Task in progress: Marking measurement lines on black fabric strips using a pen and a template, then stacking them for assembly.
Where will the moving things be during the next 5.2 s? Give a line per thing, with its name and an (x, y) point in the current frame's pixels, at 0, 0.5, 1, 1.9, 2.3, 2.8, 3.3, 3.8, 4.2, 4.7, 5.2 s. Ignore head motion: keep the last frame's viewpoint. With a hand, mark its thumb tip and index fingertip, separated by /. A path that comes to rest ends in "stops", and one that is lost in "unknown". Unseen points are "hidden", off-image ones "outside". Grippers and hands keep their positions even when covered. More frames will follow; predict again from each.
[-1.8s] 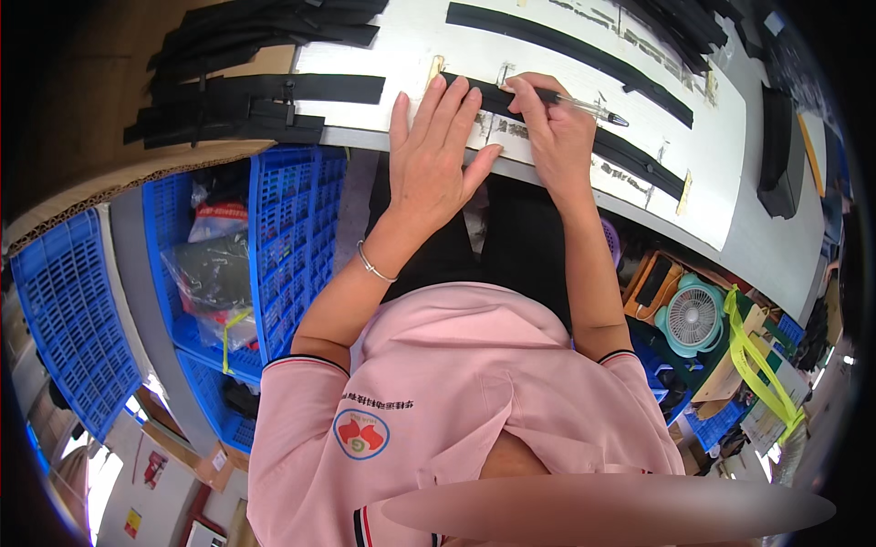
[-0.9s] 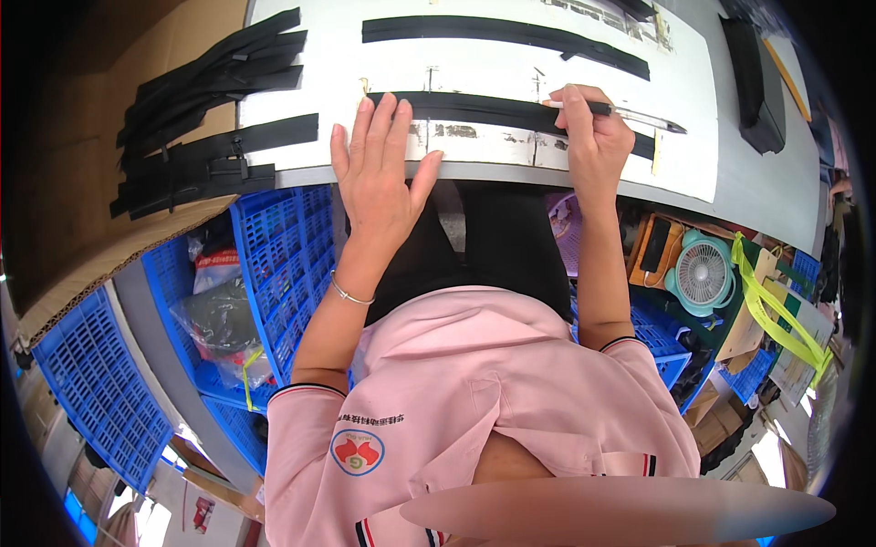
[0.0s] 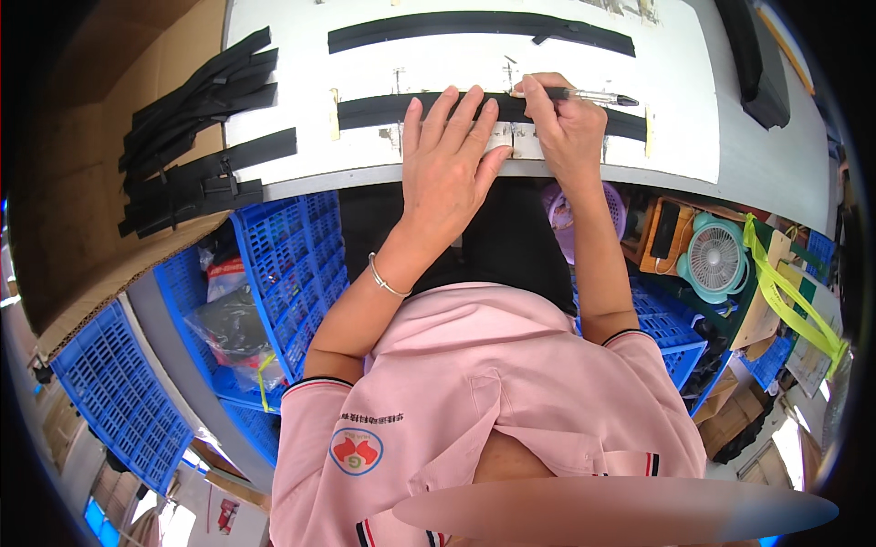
clear pen with black grip: (575, 96) (574, 99) (611, 116) (651, 117) (654, 123) (672, 135) (591, 75) (617, 112) (561, 187) (625, 186) (637, 188)
black zipper strip: (498, 107) (498, 107) (498, 107) (498, 107) (498, 107) (498, 107) (480, 26) (490, 21) stops
black zipper strip: (211, 167) (211, 167) (211, 167) (211, 167) (211, 167) (211, 167) (211, 167) (211, 153) (410, 104) (501, 98) (491, 106)
left hand: (504, 151)/(491, 110) (500, 149)/(492, 109) (492, 147)/(488, 108) (582, 126)/(587, 114) (583, 126)/(587, 115) (646, 190)/(669, 171) (429, 319)/(440, 315) (262, 132)/(261, 122) (512, 101)/(515, 86) (459, 141)/(452, 105) (414, 147)/(385, 107)
right hand: (525, 84)/(523, 99) (525, 93)/(525, 107) (559, 105)/(547, 118) (618, 98)/(606, 105) (619, 108)/(609, 118) (635, 105)/(620, 98) (560, 49)/(587, 25) (599, 79)/(621, 62) (549, 149)/(571, 131) (614, 154)/(633, 137) (631, 144)/(640, 126)

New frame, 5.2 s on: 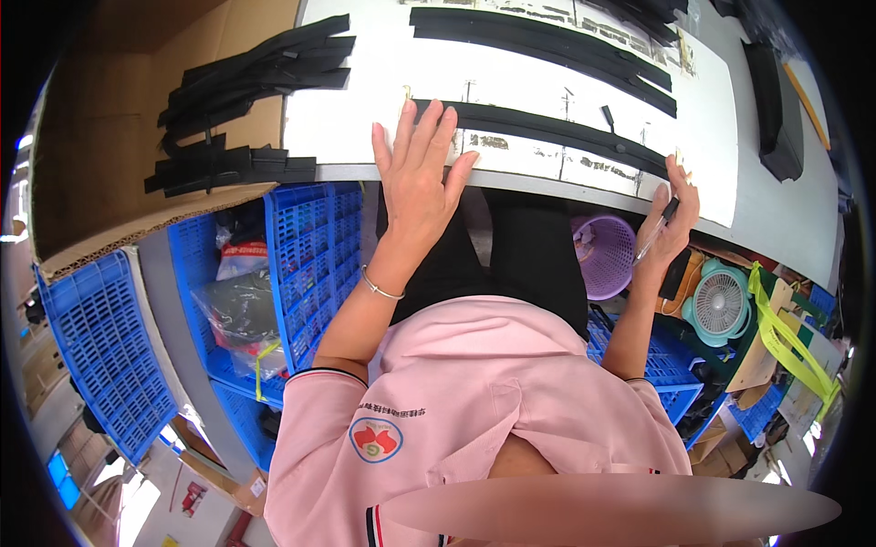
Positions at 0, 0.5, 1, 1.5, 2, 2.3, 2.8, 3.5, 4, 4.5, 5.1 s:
clear pen with black grip: (661, 223) (539, 97) (537, 101) (524, 107) (627, 131) (621, 130) (613, 131) (690, 162) (677, 157) (668, 152) (695, 177)
black zipper strip: (547, 130) (562, 132) (562, 132) (562, 132) (562, 132) (562, 132) (562, 132) (562, 132) (562, 132) (562, 132) (553, 51)
left hand: (468, 157)/(448, 114) (477, 155)/(455, 115) (478, 157)/(456, 116) (474, 155)/(456, 117) (471, 156)/(452, 111) (548, 178)/(547, 131) (544, 176)/(544, 135) (565, 176)/(569, 143) (621, 163)/(626, 153) (618, 160)/(622, 148) (611, 107)/(611, 66)
right hand: (659, 183)/(670, 167) (490, 94)/(488, 103) (483, 98)/(488, 108) (479, 118)/(477, 126) (585, 115)/(581, 130) (581, 115)/(575, 125) (575, 127)/(569, 136) (661, 141)/(649, 143) (650, 139)/(641, 143) (640, 145)/(634, 155) (671, 156)/(660, 156)

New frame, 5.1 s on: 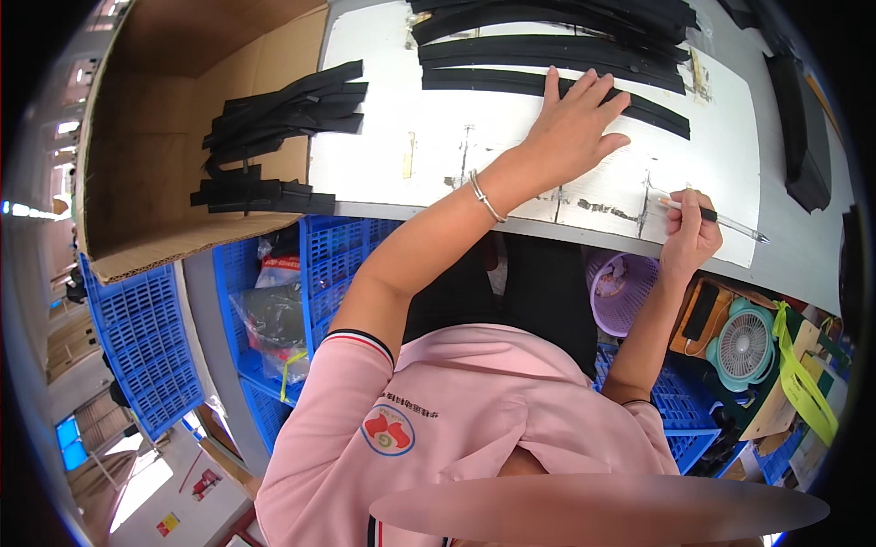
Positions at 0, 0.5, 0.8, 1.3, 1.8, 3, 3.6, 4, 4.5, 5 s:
clear pen with black grip: (712, 216) (702, 205) (708, 211) (618, 248) (659, 262) (542, 145) (537, 144) (522, 147) (639, 173) (629, 174)
black zipper strip: hidden (288, 109) (311, 118) (539, 145) (558, 165) (562, 175) stops
left hand: (622, 143)/(622, 99) (333, 120)/(330, 106) (376, 109)/(380, 98) (626, 190)/(641, 170) (538, 183)/(549, 159) (487, 201)/(462, 154) (489, 201)/(462, 156) (489, 202)/(463, 158) (487, 202)/(459, 154) (566, 223)/(557, 175)
right hand: (687, 194)/(676, 193) (673, 186)/(660, 186) (681, 184)/(665, 184) (626, 217)/(635, 200) (653, 237)/(678, 213) (500, 142)/(497, 140) (489, 144)/(492, 156) (478, 157)/(483, 164) (601, 154)/(590, 166) (588, 154)/(583, 166)

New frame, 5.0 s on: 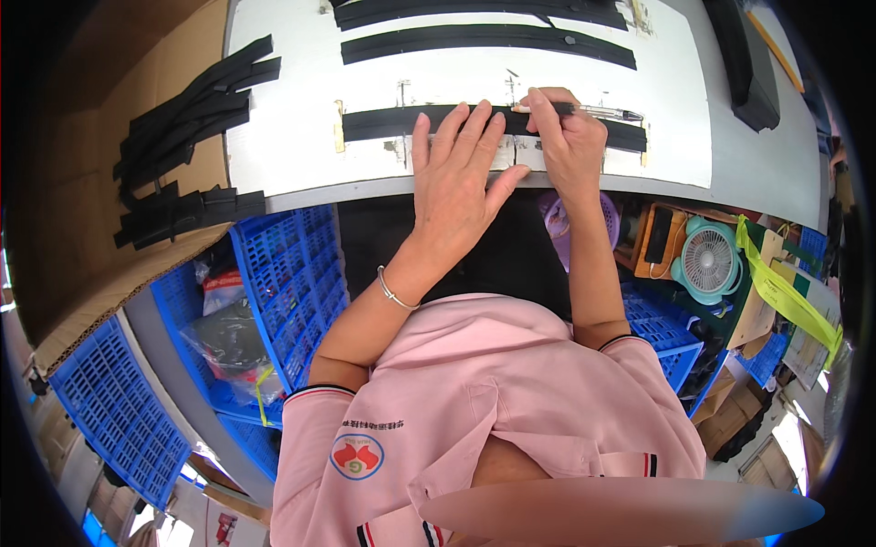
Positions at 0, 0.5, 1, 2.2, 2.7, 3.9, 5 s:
clear pen with black grip: (578, 109) (572, 111) (664, 131) (643, 131) (665, 146) (608, 190) (634, 198)
black zipper strip: (504, 120) (504, 120) (504, 120) (504, 120) (503, 59) (497, 31) (497, 31)
black zipper strip: hidden hidden hidden hidden hidden (447, 101) (497, 123)
left hand: (519, 170)/(500, 122) (512, 169)/(498, 122) (500, 167)/(494, 119) (578, 138)/(583, 127) (556, 92)/(568, 64) (515, 127)/(516, 96) (433, 173)/(393, 121)
right hand: (532, 95)/(526, 108) (525, 106)/(523, 122) (634, 111)/(617, 117) (610, 119)/(600, 127) (640, 124)/(623, 128) (596, 146)/(611, 129) (629, 157)/(635, 135)

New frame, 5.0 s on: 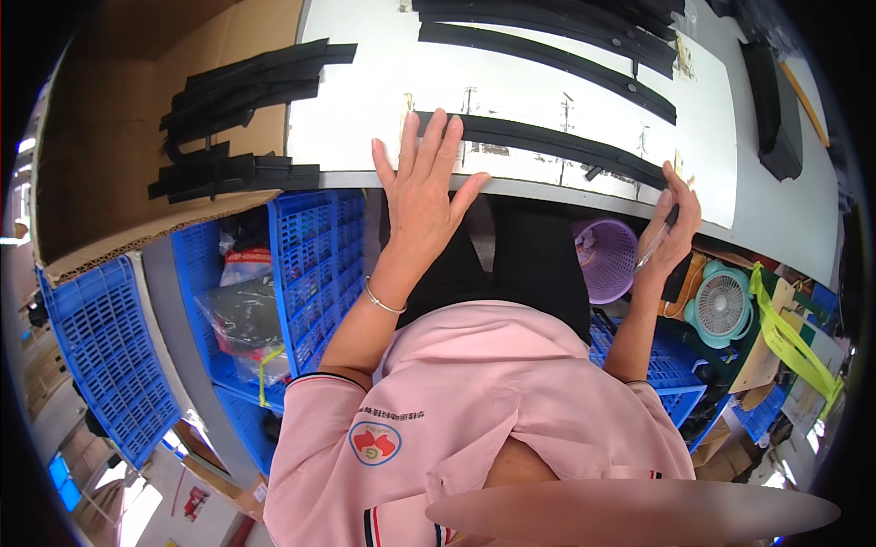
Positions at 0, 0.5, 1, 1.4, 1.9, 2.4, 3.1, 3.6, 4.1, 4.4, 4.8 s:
clear pen with black grip: (662, 228) (537, 115) (536, 116) (524, 117) (624, 144) (620, 146) (648, 166) (688, 176) (679, 178) (678, 176) (697, 200)
black zipper strip: (550, 141) (560, 145) (560, 145) (560, 145) (560, 145) (560, 145) (560, 145) (560, 145) (560, 145) (560, 145) (558, 118)
right hand: (662, 190)/(669, 170) (491, 107)/(487, 114) (487, 114)/(487, 122) (478, 124)/(480, 134) (589, 127)/(581, 138) (584, 125)/(575, 135) (613, 149)/(600, 158) (663, 153)/(648, 157) (656, 152)/(644, 156) (650, 160)/(640, 168) (675, 176)/(661, 180)

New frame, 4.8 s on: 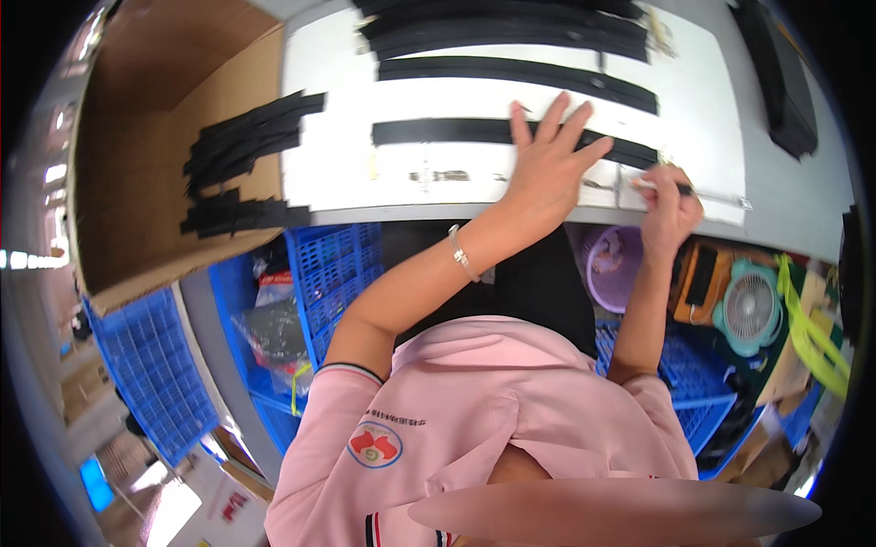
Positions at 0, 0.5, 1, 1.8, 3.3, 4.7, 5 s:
clear pen with black grip: (691, 193) (685, 181) (680, 174) (634, 233) (488, 134) (586, 135) (586, 138)
black zipper strip: (517, 131) (494, 61) stops
black zipper strip: hidden (240, 133) (258, 126) (508, 143) (477, 164) stops
left hand: (567, 164)/(604, 146) (422, 90)/(455, 49) (290, 110)/(285, 103) (534, 200)/(518, 141) (462, 201)/(418, 151) (474, 201)/(432, 145) (517, 198)/(509, 158)
right hand: (662, 170)/(648, 176) (662, 159)/(645, 163) (649, 153)/(636, 153) (629, 196)/(640, 173) (443, 138)/(444, 138) (544, 127)/(544, 143) (545, 127)/(542, 140)

